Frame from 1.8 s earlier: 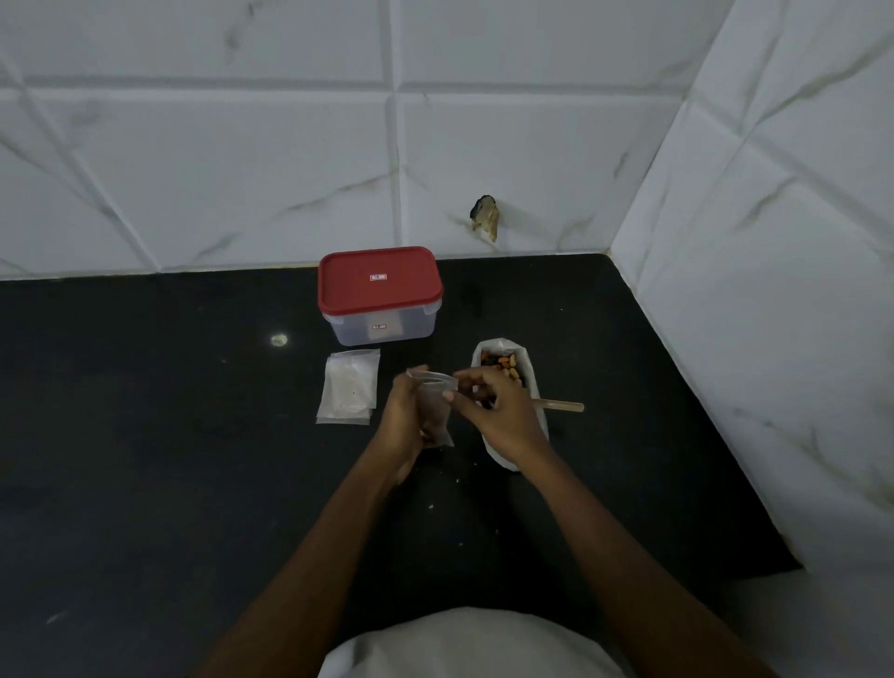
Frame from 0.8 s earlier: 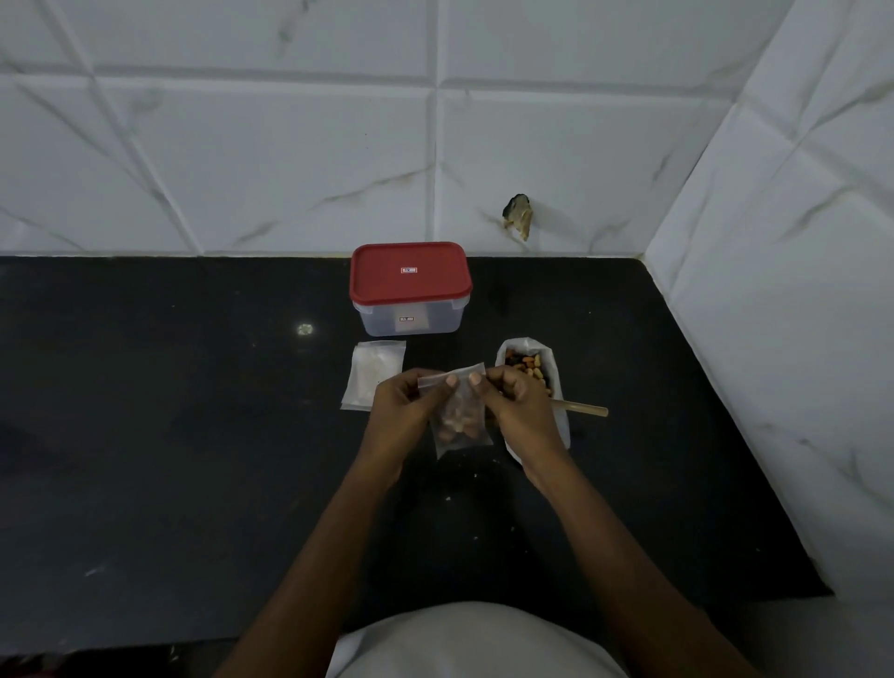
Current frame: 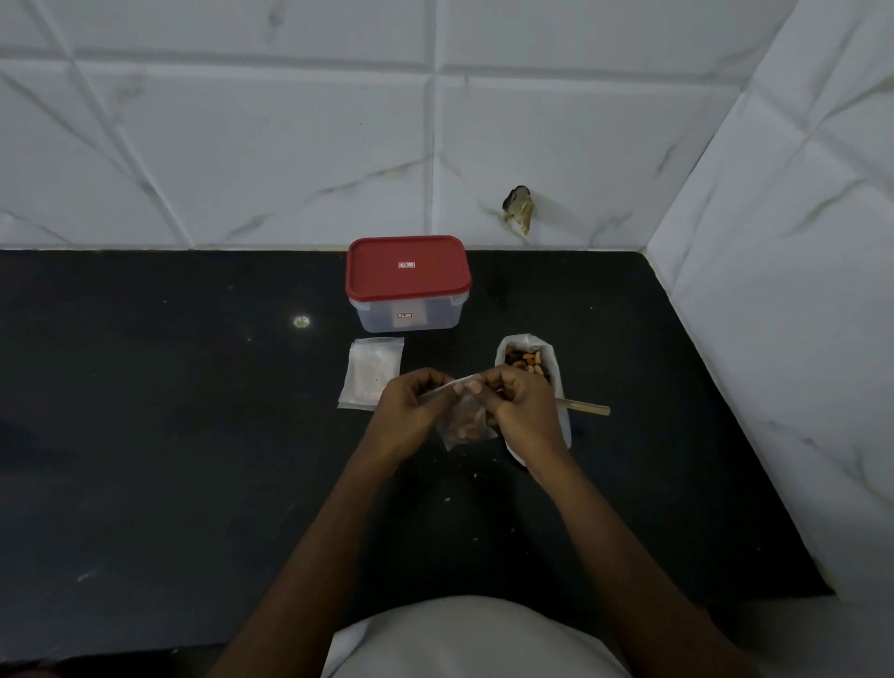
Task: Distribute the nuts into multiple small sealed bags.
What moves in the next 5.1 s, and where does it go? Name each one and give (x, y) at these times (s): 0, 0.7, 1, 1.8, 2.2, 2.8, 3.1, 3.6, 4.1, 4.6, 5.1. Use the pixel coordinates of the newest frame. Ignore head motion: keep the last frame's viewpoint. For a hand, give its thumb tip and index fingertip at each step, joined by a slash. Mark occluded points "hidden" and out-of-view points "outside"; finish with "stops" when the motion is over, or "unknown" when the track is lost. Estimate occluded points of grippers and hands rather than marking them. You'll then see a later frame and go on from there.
small clear zip bag: (464, 412) (462, 401) (466, 411) (457, 414) (456, 412) (456, 409) (448, 429) (429, 452) (418, 461) stops
left hand: (456, 386)/(461, 389) (448, 382)/(449, 384) (451, 395)/(451, 393) (430, 385)/(437, 386) (439, 382)/(444, 383) (434, 381)/(443, 383) (449, 405)/(452, 401) (413, 427)/(413, 431) (391, 430)/(385, 433) (367, 388)/(359, 376) (378, 399)/(359, 358)
right hand: (473, 383)/(467, 385) (475, 378)/(471, 375) (475, 384)/(470, 385) (477, 386)/(469, 389) (453, 391)/(455, 393) (473, 390)/(474, 393) (462, 403)/(461, 402) (447, 424)/(447, 426) (433, 431)/(441, 436) (443, 415)/(454, 402) (429, 375)/(429, 369)

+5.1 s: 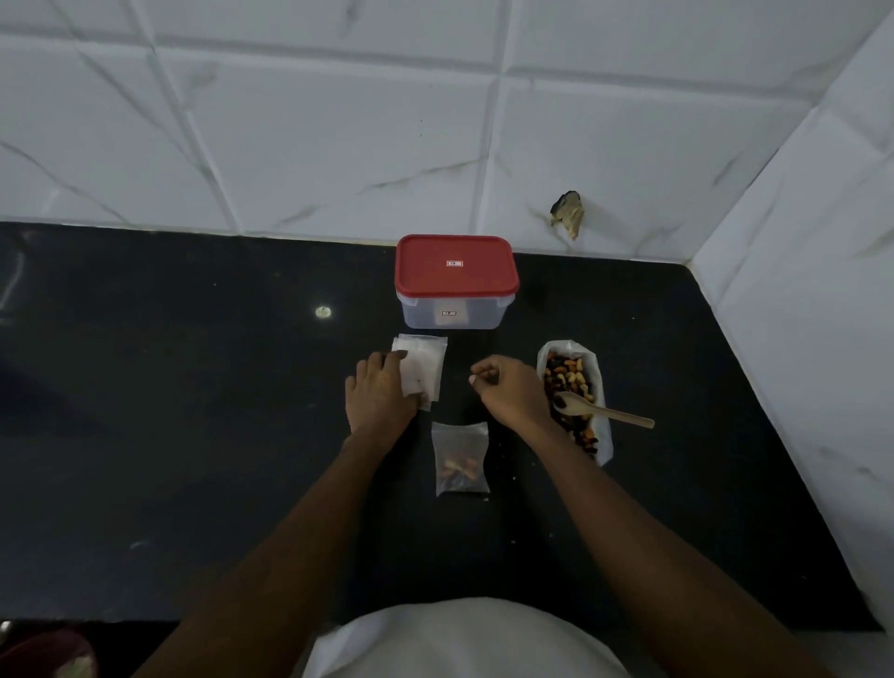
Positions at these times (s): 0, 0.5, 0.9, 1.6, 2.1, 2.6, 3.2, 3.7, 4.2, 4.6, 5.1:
small clear zip bag: (420, 366) (426, 366) (464, 369) (492, 397) (507, 383) (504, 395) (515, 402) (531, 416) (532, 441) stops
small wooden spoon: (603, 411) (603, 411) (603, 411) (603, 411) (603, 411) (603, 411) (598, 412) (605, 400) (623, 407) (621, 416) (605, 425)
left hand: (420, 395)/(403, 353) (414, 386)/(397, 340) (462, 372)/(449, 345) (492, 389)/(496, 385) (519, 416)/(501, 342) (521, 419)/(517, 360) (518, 418)/(511, 372) (536, 433)/(528, 372) (536, 453)/(539, 410) stops
right hand: (473, 375)/(473, 368) (452, 369)/(461, 350) (490, 350)/(487, 345) (509, 397)/(508, 393) (528, 381)/(526, 376) (514, 395)/(500, 382) (611, 393)/(614, 385) (617, 400)/(622, 400) (638, 396)/(643, 399) (637, 406)/(643, 411) (624, 416)/(619, 423)

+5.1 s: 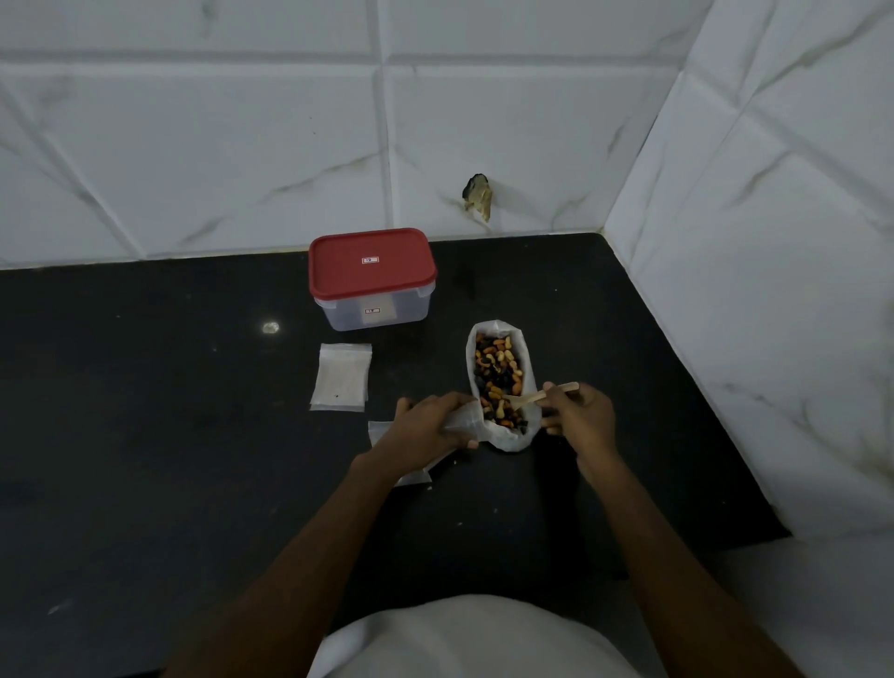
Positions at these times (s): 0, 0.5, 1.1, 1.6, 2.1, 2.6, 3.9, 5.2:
small clear zip bag: (462, 422) (459, 419) (456, 415) (457, 413) (453, 398) (446, 394) (461, 406) (446, 384)
small wooden spoon: (541, 396) (535, 399) (544, 379) (506, 373) (466, 373) (552, 365) (528, 383) (525, 346)
left hand: (473, 436)/(473, 396) (472, 433)/(469, 396) (474, 418)/(466, 379) (474, 418)/(469, 380) (475, 410)/(465, 374) (473, 407)/(461, 366) (476, 425)/(472, 398) (464, 394)/(453, 364)
right hand: (549, 384)/(546, 392) (545, 389)/(538, 399) (561, 372)/(555, 376) (514, 361)/(516, 378) (478, 371)/(469, 365) (565, 354)/(568, 364) (540, 378)/(537, 384) (540, 345)/(545, 344)

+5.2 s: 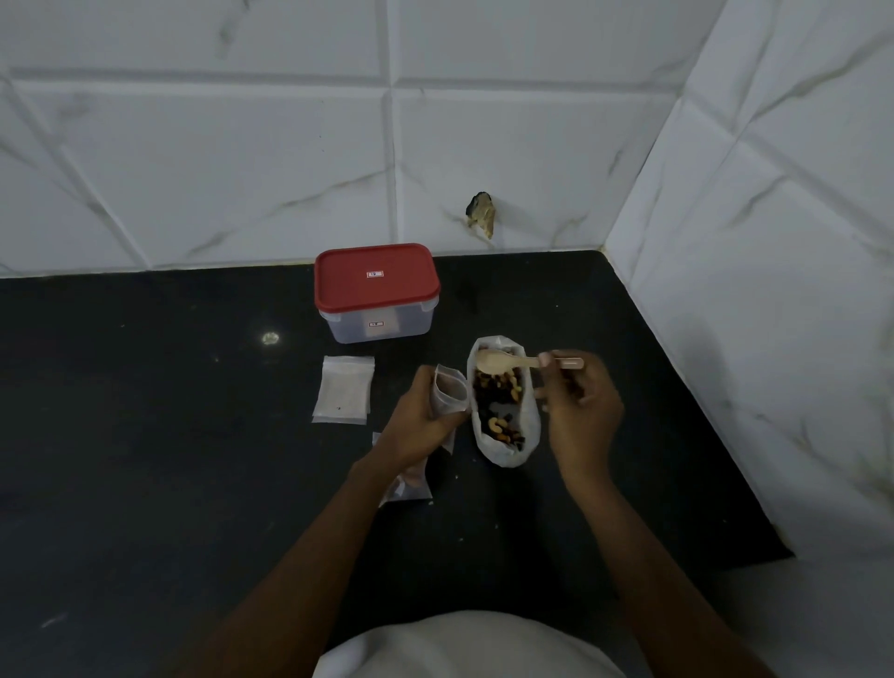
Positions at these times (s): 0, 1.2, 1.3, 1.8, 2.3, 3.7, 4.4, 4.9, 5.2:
small clear zip bag: (448, 398) (440, 390) (427, 385) (426, 387) (420, 397) (435, 406) stops
small wooden spoon: (529, 362) (547, 422) stops
left hand: (467, 408)/(456, 378) (438, 376)/(434, 357) (435, 381)/(439, 371) (416, 373)/(429, 390) (398, 374)/(422, 388) (428, 382)/(432, 377) (429, 386)/(430, 386) (429, 391)/(431, 393) (421, 394)/(421, 395)
right hand: (543, 361)/(548, 360) (455, 364)/(452, 367) (449, 363)/(445, 368) (440, 377)/(443, 380) (437, 405)/(447, 378) (446, 376)/(443, 381) (441, 381)/(439, 381) (444, 382)/(439, 384) (451, 384)/(448, 385)

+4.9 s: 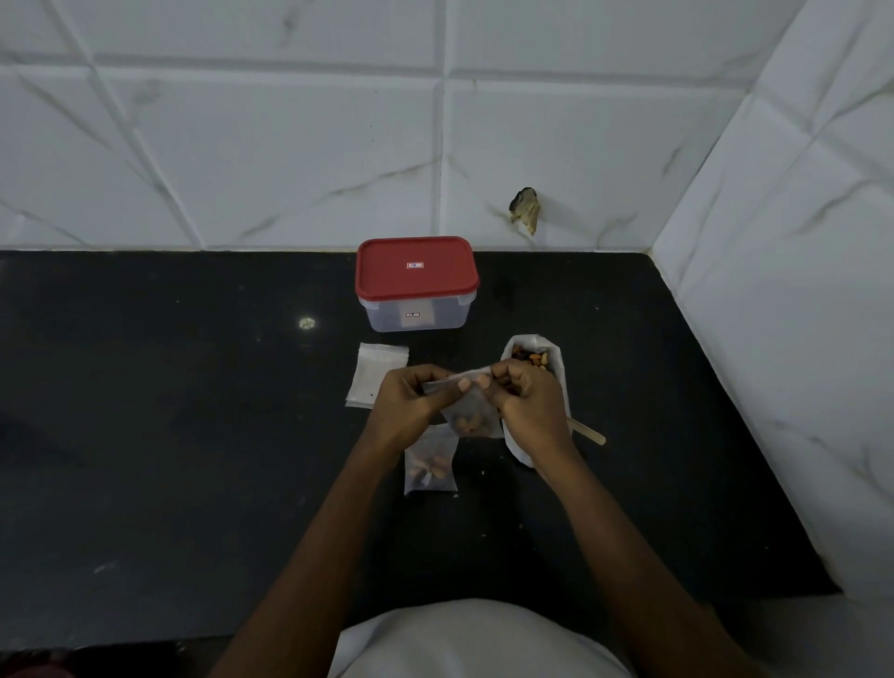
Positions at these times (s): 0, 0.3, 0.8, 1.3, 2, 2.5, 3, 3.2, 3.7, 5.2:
small clear zip bag: (469, 403) (471, 403) (469, 407) (475, 401) (468, 401) (459, 413) (402, 426) (370, 446) (346, 452) (364, 448)
small clear zip bag: (374, 373) (374, 373) (374, 373) (374, 373) (374, 373) (374, 373) (374, 373) (374, 373) (374, 373) (394, 354)
left hand: (462, 385)/(463, 386) (454, 386)/(454, 387) (449, 391)/(446, 389) (446, 386)/(450, 388) (447, 369)/(450, 373) (434, 380)/(444, 385) (398, 394)/(409, 396) (372, 412)/(376, 414) (359, 422)/(351, 423) (382, 354)/(383, 352)
right hand: (477, 377)/(472, 378) (484, 379)/(482, 380) (487, 381)/(484, 380) (496, 381)/(490, 379) (480, 381)/(471, 383) (474, 385)/(477, 392) (436, 396)/(428, 401) (415, 409)/(408, 411) (398, 415)/(398, 417) (420, 343)/(413, 344)

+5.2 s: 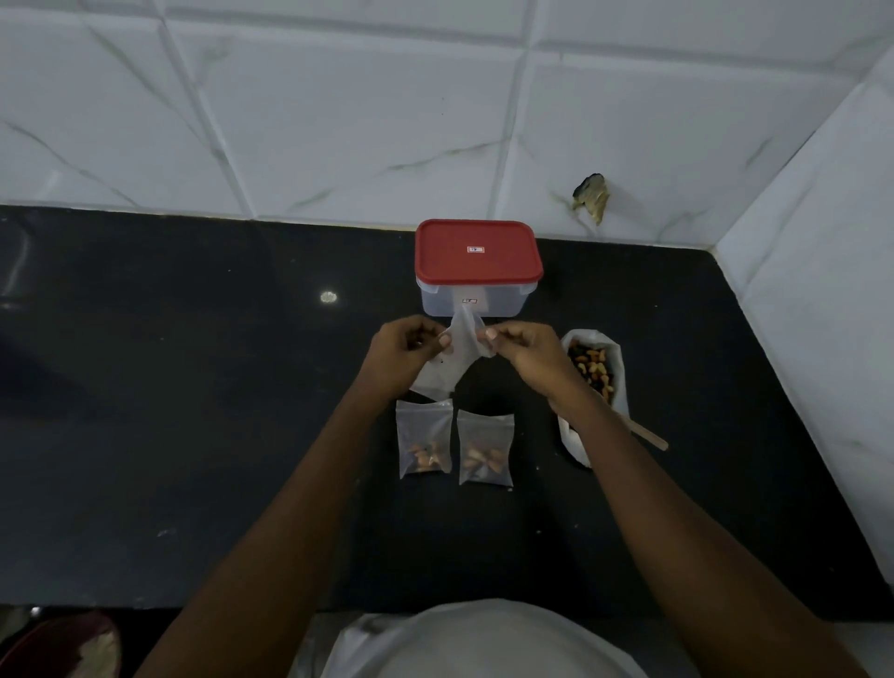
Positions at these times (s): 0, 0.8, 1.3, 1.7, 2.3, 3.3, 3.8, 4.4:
small clear zip bag: (460, 343) (512, 389) (516, 389) (534, 395) (544, 429) (551, 444) (556, 444) (555, 435)
small wooden spoon: (636, 428) (636, 428) (636, 428) (617, 417) (654, 412) (646, 429) (632, 428) (619, 430)
left hand: (446, 340)/(446, 339) (507, 409)/(509, 337) (540, 410)/(530, 365) (555, 410)/(542, 368) (556, 451)/(556, 406) (563, 467)/(564, 422) (570, 467)/(569, 425) (572, 456)/(568, 418)
right hand: (486, 332)/(477, 333) (527, 393)/(526, 383) (539, 377)/(539, 380) (623, 420)/(634, 412) (659, 405)/(660, 412) (656, 408)/(659, 418) (648, 422)/(644, 431) (628, 432)/(624, 440)

